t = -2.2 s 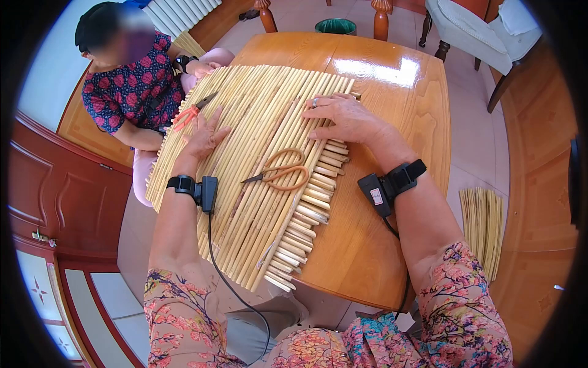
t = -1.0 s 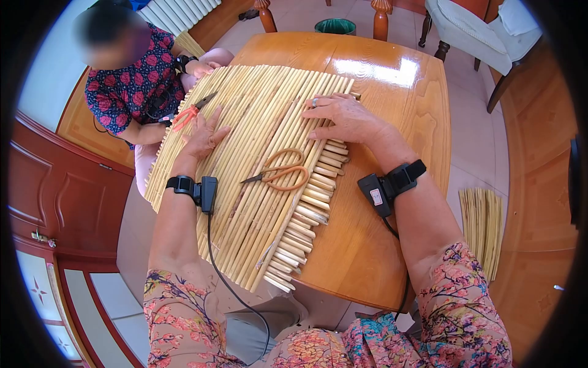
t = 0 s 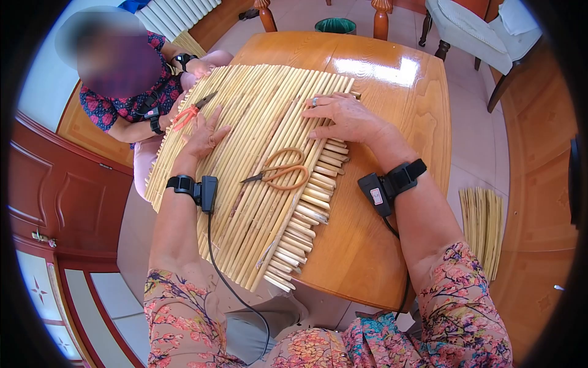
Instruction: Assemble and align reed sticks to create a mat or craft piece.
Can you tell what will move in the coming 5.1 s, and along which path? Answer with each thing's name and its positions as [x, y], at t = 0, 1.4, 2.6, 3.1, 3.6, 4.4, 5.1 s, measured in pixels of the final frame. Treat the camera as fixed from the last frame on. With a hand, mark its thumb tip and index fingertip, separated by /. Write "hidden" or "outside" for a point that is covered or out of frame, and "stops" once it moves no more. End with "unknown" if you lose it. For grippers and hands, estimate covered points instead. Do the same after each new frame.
reed stick mat: [254, 159] [224, 158] [236, 198] [235, 211] [219, 237] [229, 246] [246, 226]
left hand: [231, 126]/[219, 104] [168, 209]/[167, 206] [273, 289]/[266, 275] [244, 286]/[249, 275] [254, 278]/[244, 267] [261, 301]/[227, 296] [283, 284]/[285, 271]
right hand: [313, 134]/[307, 112] [291, 270]/[295, 265] [339, 150]/[345, 144] [312, 201]/[320, 173] [244, 267]/[237, 240] [246, 257]/[239, 227] [372, 136]/[371, 121]

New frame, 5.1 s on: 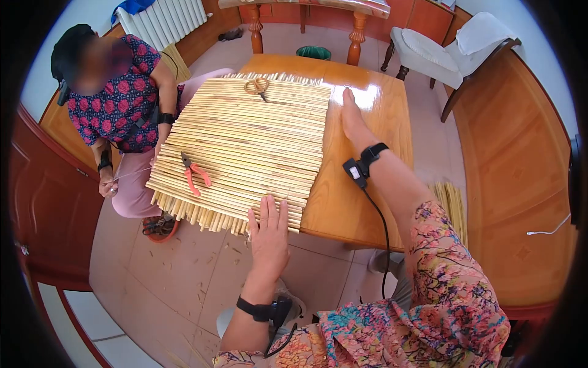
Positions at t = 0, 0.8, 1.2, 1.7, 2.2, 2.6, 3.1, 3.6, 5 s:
reed stick mat: [246, 143] [248, 143] [269, 139] [281, 132] [286, 131] [289, 130] [266, 135] [258, 141] [261, 142]
left hand: [279, 229]/[282, 200] [277, 230]/[287, 201] [296, 234]/[286, 198] [284, 162]/[277, 142] [306, 172]/[293, 140] [309, 175]/[295, 135] [299, 159]/[273, 132] [296, 219]/[270, 185] [304, 228]/[289, 191]
right hand: [343, 88]/[341, 89] [312, 116]/[322, 111] [329, 152]/[329, 145] [317, 169]/[315, 155] [311, 169]/[312, 157] [328, 146]/[321, 142] [306, 135]/[305, 130] [314, 130]/[311, 127] [312, 140]/[305, 131]

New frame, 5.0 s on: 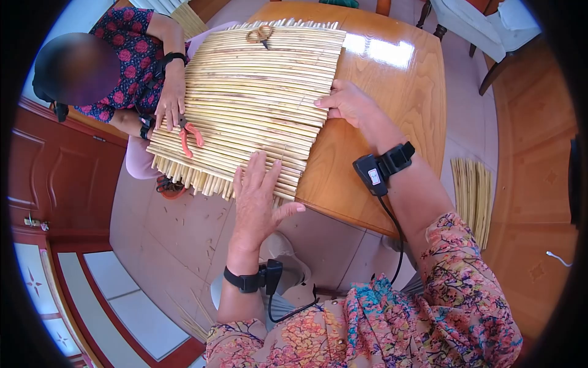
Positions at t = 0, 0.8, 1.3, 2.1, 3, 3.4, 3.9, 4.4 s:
reed stick mat: [250, 101] [242, 99] [232, 104] [223, 106] [223, 104] [225, 103] [211, 111] [216, 111]
left hand: [296, 201]/[280, 159] [295, 171]/[289, 150] [296, 170]/[286, 148] [297, 173]/[286, 151] [298, 171]/[287, 149] [298, 171]/[285, 143] stops
right hand: [314, 97]/[310, 85] [312, 102]/[307, 90] [314, 101]/[312, 93] [288, 90]/[299, 68] unknown

